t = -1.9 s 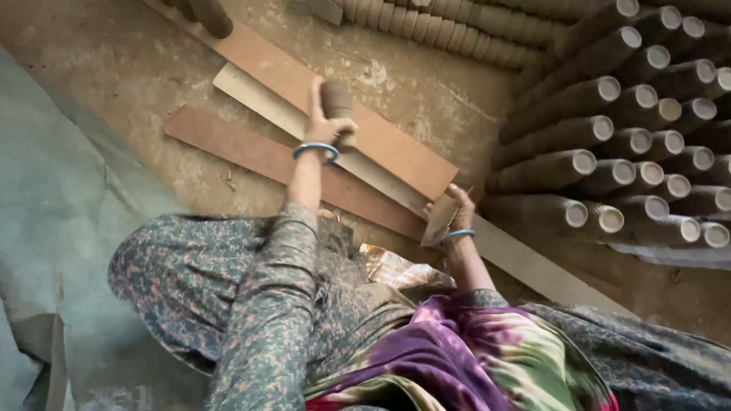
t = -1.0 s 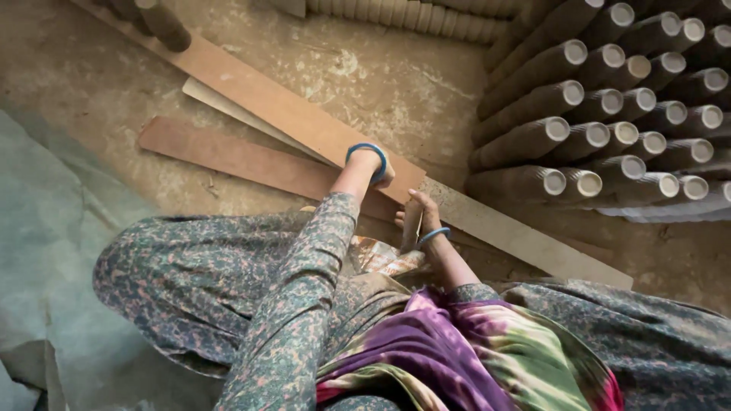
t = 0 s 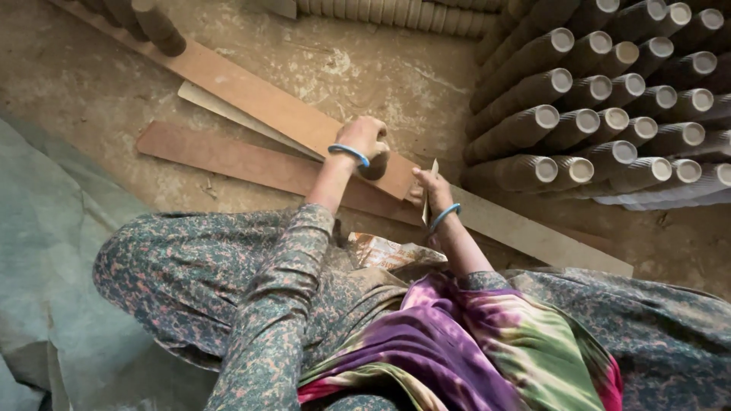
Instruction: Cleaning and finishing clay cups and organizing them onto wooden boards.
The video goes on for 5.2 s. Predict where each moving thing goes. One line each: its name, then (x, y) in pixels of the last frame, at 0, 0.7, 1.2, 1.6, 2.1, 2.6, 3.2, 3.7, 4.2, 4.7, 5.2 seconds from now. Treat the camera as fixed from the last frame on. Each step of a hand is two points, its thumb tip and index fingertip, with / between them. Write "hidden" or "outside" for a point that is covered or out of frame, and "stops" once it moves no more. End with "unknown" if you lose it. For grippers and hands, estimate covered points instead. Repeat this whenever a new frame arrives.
sandpaper piece: (429, 194) (429, 194) (423, 203) (451, 186) (460, 185) (518, 161) (625, 119) (652, 104) (638, 94) (588, 134) (571, 144)
ribbed clay cup: (376, 148) (422, 177) (417, 185) (450, 192) (454, 191) (429, 152) (411, 84) (423, 44) (424, 48) (450, 66) (450, 66)
ribbed clay cup: (373, 162) (357, 165) (357, 165) (357, 165) (357, 165) (357, 165) (357, 165) (357, 165) (357, 165) (357, 165) (365, 176)
left hand: (384, 146)/(384, 132) (428, 166)/(423, 166) (415, 153)/(421, 167) (417, 150)/(424, 154) (427, 151)/(436, 147) (398, 119)/(414, 127) (412, 95)/(399, 75) (416, 65)/(422, 47) (423, 73)/(421, 51) (365, 161)/(357, 130) (370, 181)/(371, 155)
right hand: (416, 169)/(419, 173) (399, 203)/(422, 141) (401, 197)/(420, 143) (432, 147)/(426, 144) (444, 143)/(425, 149) (499, 115)/(488, 115) (585, 141)/(609, 64) (599, 129)/(642, 58) (579, 133)/(623, 48) (533, 159)/(568, 68) (522, 152)/(553, 78)

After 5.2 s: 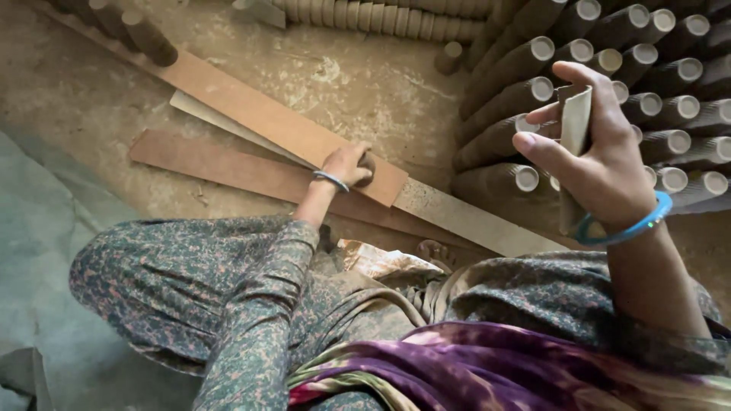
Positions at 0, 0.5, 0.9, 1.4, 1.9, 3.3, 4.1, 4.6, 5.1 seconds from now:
sandpaper piece: (573, 137) (439, 170) (450, 144) (474, 142) (466, 138) (697, 47) (672, 64) (580, 117) (397, 190)
ribbed clay cup: (363, 167) (405, 162) (417, 161) (433, 161) (456, 178) (448, 35) (450, 61) stops
ribbed clay cup: hidden hidden (368, 169) (368, 169) (368, 169) (368, 169) (368, 169) (365, 179) (377, 180)
left hand: (368, 173)/(369, 146) (402, 129)/(411, 135) (425, 154)/(437, 162) (409, 132)/(430, 140) (436, 150)/(444, 163) (437, 60)/(444, 35) (419, 117)/(413, 105) (372, 181)/(361, 166) (429, 166)/(431, 164)
right hand: (524, 144)/(557, 69) (423, 199)/(418, 137) (423, 150)/(441, 105) (439, 140)/(483, 85) (449, 118)/(444, 102) outside (694, 45)/outside (584, 86)/(583, 26) (384, 207)/(383, 134)

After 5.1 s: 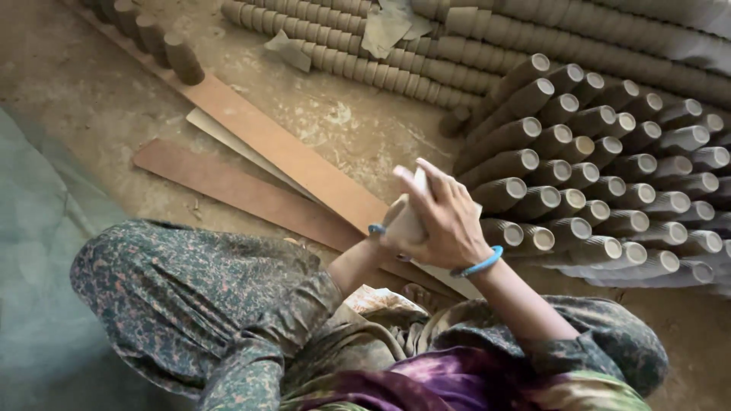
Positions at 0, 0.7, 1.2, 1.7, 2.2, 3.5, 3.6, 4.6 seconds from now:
sandpaper piece: (409, 217) (421, 231) (389, 181) (355, 202) (354, 189) (408, 224) (419, 209) (632, 241)
ribbed clay cup: (391, 206) (457, 204) (449, 189) (369, 179) (338, 218) (395, 216) (400, 204) (433, 130)
left hand: (431, 206)/(434, 205) (410, 172)/(422, 181) (412, 151)/(420, 174) (363, 158)/(370, 165) (340, 199)/(334, 198) (409, 191)/(419, 197) (420, 213)/(423, 202) (434, 134)/(420, 122)
right hand: (392, 231)/(406, 165) (467, 175)/(429, 174) (427, 199)/(450, 152) (420, 213)/(441, 169) (424, 207)/(443, 167) (389, 251)/(398, 192) (395, 225)/(420, 170) (713, 214)/(658, 162)

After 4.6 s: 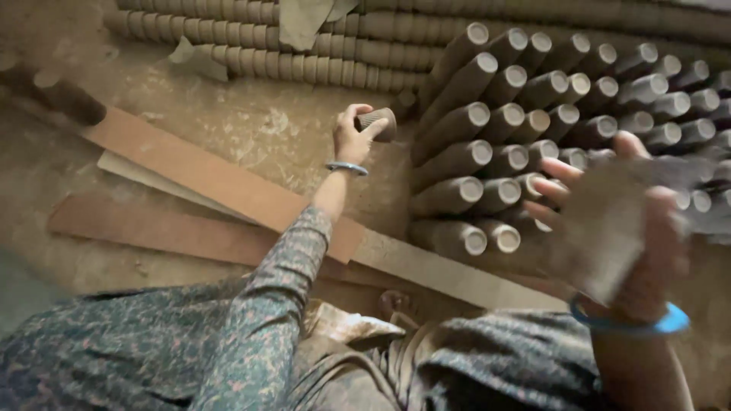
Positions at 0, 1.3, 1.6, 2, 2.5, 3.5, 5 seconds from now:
sandpaper piece: (600, 228) (672, 287) (632, 283) (501, 239) (329, 195) (290, 234) (293, 222)
ribbed clay cup: (378, 123) (397, 90) (389, 95) stops
ribbed clay cup: (57, 89) hidden hidden hidden hidden hidden (208, 139)
long orange-brown wooden board: (158, 151) (158, 151) (158, 151) (158, 151) (158, 151) (159, 144) (265, 183)
stack of clay cups: (85, 108) hidden hidden hidden hidden (79, 110) (213, 155)
left hand: (383, 121)/(367, 111) (388, 89)/(393, 74) (363, 145)/(351, 120) (281, 199)/(278, 200) (319, 181)/(328, 166) (247, 203)/(256, 205) (268, 184)/(267, 193)
right hand: (680, 197)/(616, 134) (696, 195)/(580, 220) (669, 190)/(567, 202) (467, 268)/(488, 192) (318, 228)/(332, 155) (326, 225)/(332, 181) (445, 294)/(451, 251)

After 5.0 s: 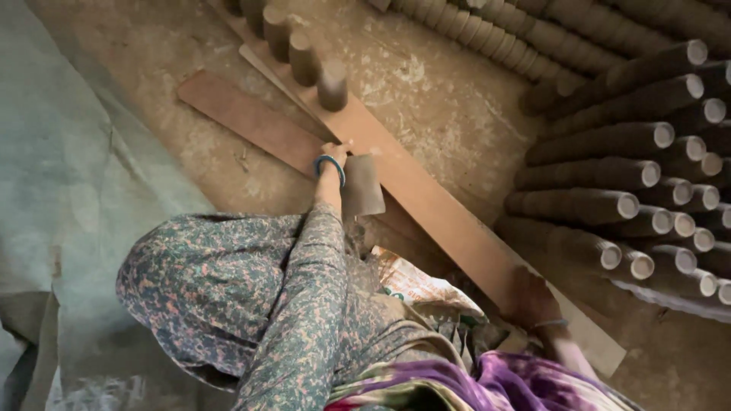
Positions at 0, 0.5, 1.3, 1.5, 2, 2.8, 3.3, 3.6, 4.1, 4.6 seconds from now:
sandpaper piece: (362, 186) (373, 206) (335, 195) (335, 190) (339, 196) (337, 203) (336, 207) (371, 207) (458, 207) (515, 203)
ribbed clay cup: (332, 78) (345, 107) (346, 126) (346, 129) (347, 137) (347, 153) (349, 153) (353, 157) (353, 157) (345, 138)
long orange-brown wooden board: (371, 143) (378, 157) (378, 173) (383, 183) (383, 189) (386, 198) stops
stack of clay cups: (332, 96) (341, 119) (344, 138) (343, 140) (343, 148) (342, 161) (345, 160) (348, 168) stops
stack of clay cups: (303, 57) (312, 85) (313, 108) (312, 109) (311, 118) (310, 131) (315, 132) (322, 145) stops
stack of clay cups: (278, 32) (285, 59) (284, 84) (283, 87) (282, 97) (279, 111) (284, 112) (294, 124) stops
stack of clay cups: (255, 14) (259, 33) (254, 61) (253, 61) (253, 73) (246, 87) (253, 88) (265, 102) stops
stack of clay cups: hidden (232, 15) (222, 40) (220, 37) (218, 51) (210, 65) (219, 67) (233, 82) stops
stack of clay cups: hidden hidden hidden (190, 25) (188, 37) (177, 41) (187, 44) (206, 62) stops
left hand: (353, 140)/(346, 148) (367, 160)/(355, 163) (398, 180)/(385, 143) (392, 185)/(382, 146) (388, 183)/(385, 148) (395, 199)/(388, 157) (393, 195)/(386, 158) (424, 168)/(411, 170) (462, 157)/(462, 170) (354, 147)/(362, 133)
right hand: (508, 315)/(531, 276) (520, 343)/(539, 293) (525, 317)/(545, 265) (525, 323)/(542, 270) (523, 318)/(540, 271) (528, 324)/(553, 282) (528, 322)/(554, 276) (493, 294)/(510, 278) (438, 228)/(485, 180) (479, 216)/(552, 167)

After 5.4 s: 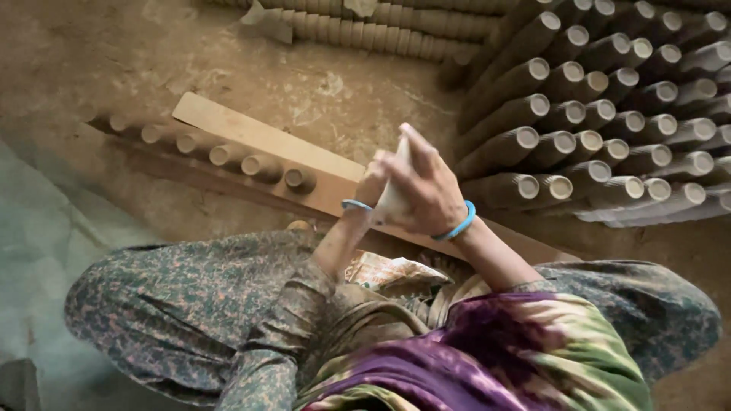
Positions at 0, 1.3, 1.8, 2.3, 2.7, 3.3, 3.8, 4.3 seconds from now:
sandpaper piece: (394, 188) (408, 192) (430, 173) (433, 179) (412, 174) (595, 115) (665, 79) (639, 81)
ribbed clay cup: hidden (399, 177) (411, 177) (414, 189) (419, 163) (425, 130) (443, 47) (449, 52)
left hand: (393, 157)/(405, 162) (394, 154)/(406, 167) (398, 154)/(397, 163) (404, 159)/(395, 170) (406, 165)/(415, 179) (409, 107)/(422, 113) (446, 56)/(448, 27) (433, 64)/(440, 46)
right hand: (379, 211)/(377, 158) (389, 207)/(408, 149) (412, 169)/(413, 149) (417, 168)/(407, 161) (391, 193)/(418, 135) (553, 116)/(590, 75) (596, 103)/(680, 6) (573, 106)/(654, 10)

